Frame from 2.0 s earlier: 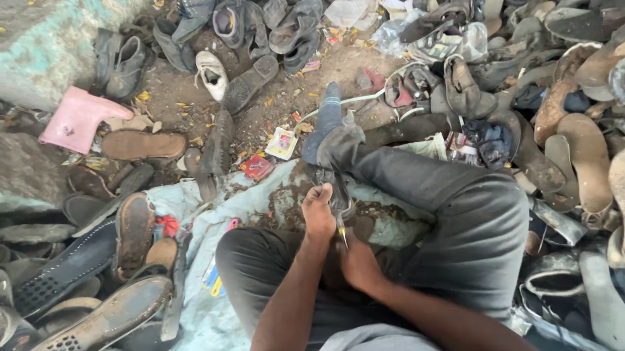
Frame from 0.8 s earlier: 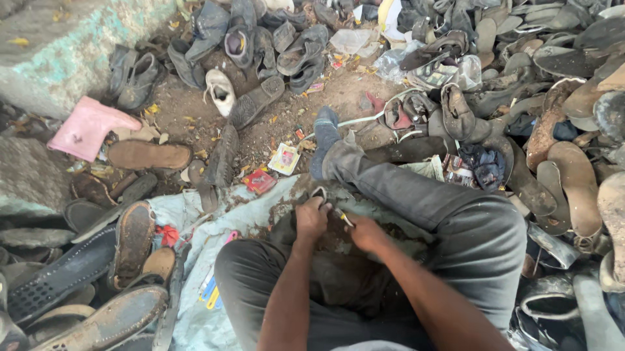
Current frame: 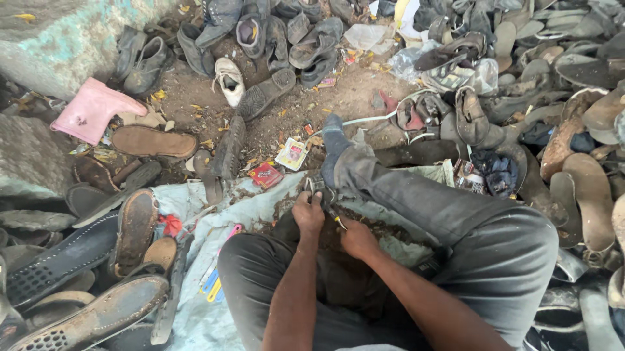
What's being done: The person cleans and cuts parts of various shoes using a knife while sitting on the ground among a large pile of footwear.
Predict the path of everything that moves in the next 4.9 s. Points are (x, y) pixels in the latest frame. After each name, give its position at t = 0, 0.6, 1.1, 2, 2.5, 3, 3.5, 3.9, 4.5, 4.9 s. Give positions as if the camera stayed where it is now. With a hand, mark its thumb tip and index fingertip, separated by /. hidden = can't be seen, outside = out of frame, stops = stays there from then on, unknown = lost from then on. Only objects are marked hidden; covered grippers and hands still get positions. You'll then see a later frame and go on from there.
yellow-handled knife: (338, 220) (331, 235) (330, 240) (327, 246) (337, 229) (338, 216) (332, 233) (338, 251) (329, 252) (329, 238)
dark shoe upper with white trim: (312, 195) (307, 196) (306, 196) (314, 199) (314, 194) (317, 191) (319, 190) (321, 194) (317, 203) (297, 204)
left hand: (319, 191)/(313, 194) (312, 193)/(312, 197) (310, 193)/(311, 198) (313, 207)/(305, 201) (322, 213)/(318, 210) (330, 207)/(324, 202) (326, 209)/(323, 208) (328, 210)/(326, 212) (309, 206)/(310, 204) (314, 210)/(305, 215)
right hand: (339, 228)/(337, 216) (337, 250)/(336, 238) (334, 254)/(335, 239) (334, 261)/(334, 246) (336, 238)/(335, 226) (337, 222)/(335, 212) (335, 241)/(334, 234) (341, 266)/(342, 257) (326, 271)/(329, 257) (332, 263)/(336, 246)

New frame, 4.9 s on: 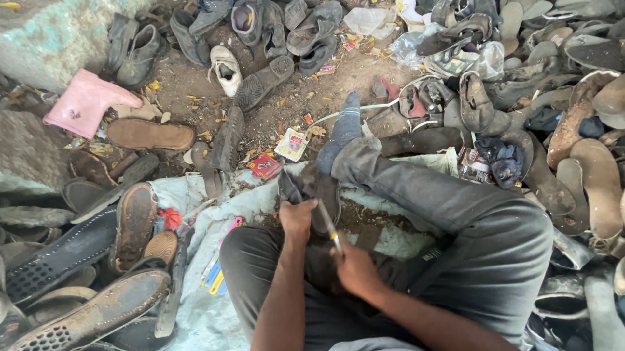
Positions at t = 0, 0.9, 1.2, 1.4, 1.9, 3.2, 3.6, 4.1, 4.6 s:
yellow-handled knife: (330, 227) (335, 224) (336, 223) (321, 224) (357, 219) (334, 216) (343, 215) (357, 199) (344, 208)
dark shoe upper with white trim: (297, 193) (286, 194) (289, 202) (284, 211) (273, 192) (502, 69) hidden hidden hidden
dusty brown shoe sole: (325, 197) (325, 197) (325, 197) (325, 197) (325, 197) (325, 197) (318, 188) (311, 218) (131, 173)
left hand: (314, 199)/(305, 205) (299, 207)/(290, 212) (305, 213)/(294, 213) (300, 220)/(289, 215) (303, 201)/(279, 194) (479, 179)/(463, 130) (312, 190)/(302, 191) (291, 237)/(296, 235) (121, 177)/(130, 178)
right hand: (333, 252)/(337, 235) (325, 217)/(326, 218) (341, 231)/(337, 227) (324, 231)/(328, 233) (365, 232)/(361, 220) (357, 236)/(357, 234) (357, 230)/(355, 222) (367, 218)/(365, 212) (355, 224)/(355, 214)

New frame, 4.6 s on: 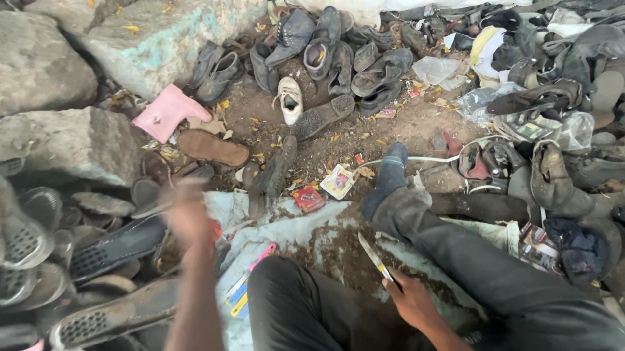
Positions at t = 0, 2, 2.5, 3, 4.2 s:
yellow-handled knife: (377, 261) hidden (383, 242) (370, 251) (367, 261)
dusty black shoe upper: (277, 168) (337, 220) (349, 222) stops
left hand: (178, 192)/(185, 194) (356, 225)/(357, 222) (359, 238)/(356, 235) (348, 245)/(350, 246) (346, 245)/(344, 240)

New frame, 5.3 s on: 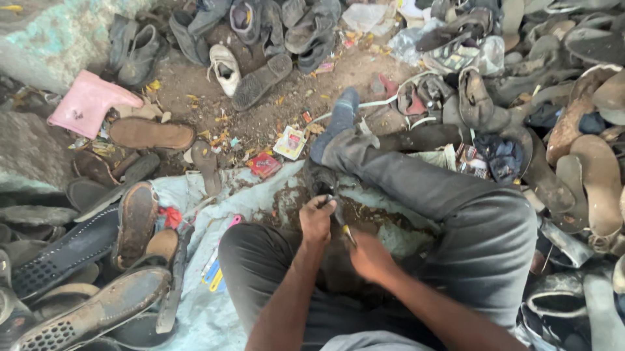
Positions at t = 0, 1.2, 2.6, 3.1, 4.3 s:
yellow-handled knife: (346, 229) (342, 235) (341, 193) (350, 206) (334, 222)
dusty black shoe upper: (321, 185) (328, 190) (310, 177) (306, 187) (307, 190)
left hand: (334, 201)/(332, 196) (332, 198)/(332, 195) (328, 184)/(325, 179) (326, 185)/(320, 183) (313, 184)/(312, 180)
right hand: (348, 243)/(349, 239) (340, 249)/(342, 244) (349, 205)/(347, 196) (352, 215)/(349, 202) (344, 238)/(340, 226)

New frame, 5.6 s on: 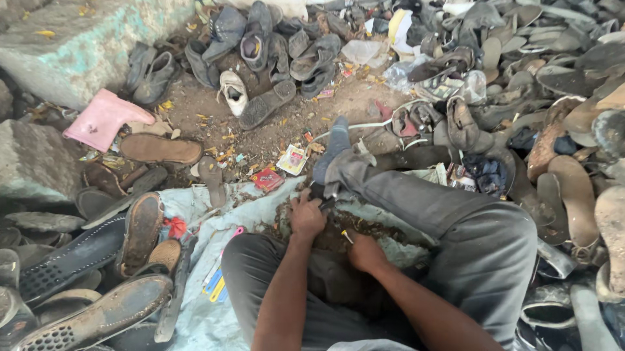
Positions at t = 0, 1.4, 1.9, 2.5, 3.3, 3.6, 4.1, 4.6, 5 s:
yellow-handled knife: (345, 234) (330, 233) (332, 251) (347, 235) (350, 259) (346, 254) (343, 257) (337, 249) (333, 245)
dusty black shoe upper: (316, 198) (318, 196) (318, 199) (320, 188) (316, 196) (306, 195) (306, 198) (306, 202) (303, 207)
left hand: (327, 211)/(318, 200) (319, 207)/(314, 205) (327, 222)/(301, 192) (327, 202)/(306, 189) (319, 200)/(304, 196) (312, 196)/(302, 198) (311, 196)/(306, 196) (302, 194)/(309, 201) (292, 198)/(292, 206)
right hand: (350, 243)/(347, 232) (338, 246)/(332, 235) (333, 260)/(333, 254) (349, 245)/(348, 243) (349, 269)/(350, 257) (348, 273)/(352, 259) (344, 274)/(346, 263) (333, 266)/(340, 252) (335, 262)/(341, 241)

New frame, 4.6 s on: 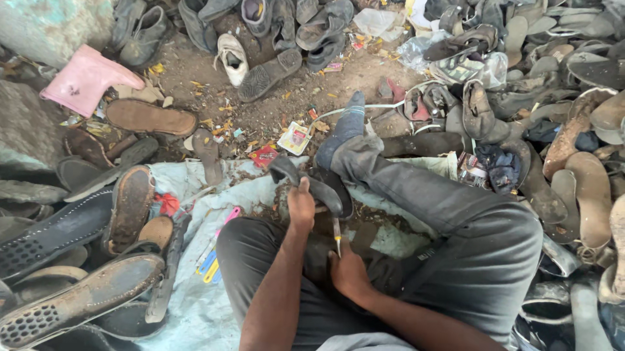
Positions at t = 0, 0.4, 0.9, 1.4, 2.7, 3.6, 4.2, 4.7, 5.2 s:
yellow-handled knife: (337, 234) (332, 229) (341, 213) (321, 181) (355, 247) (350, 216) (343, 209) (348, 201) (342, 202)
dusty black shoe upper: (307, 183) (303, 188) (297, 183) (290, 182) (272, 200) (295, 204) hidden hidden hidden
black stitched shoe sole: (337, 193) (331, 194) (331, 192) (332, 201) (331, 190) (331, 190) (331, 190) (325, 183) (112, 201)
left hand: (303, 175)/(310, 182) (292, 178)/(292, 186) (311, 172)/(302, 168) (309, 174)/(305, 178) (265, 173)/(262, 172) (302, 190)/(297, 190) (617, 178)/outside (321, 187)/(316, 196) (136, 258)/(110, 234)
right hand: (331, 250)/(339, 237) (333, 247)/(340, 225) (346, 234)/(349, 216) (327, 187)/(322, 172) (361, 254)/(355, 241) (360, 229)/(357, 215) (351, 227)/(349, 221) (357, 217)/(357, 205) (351, 215)/(354, 203)

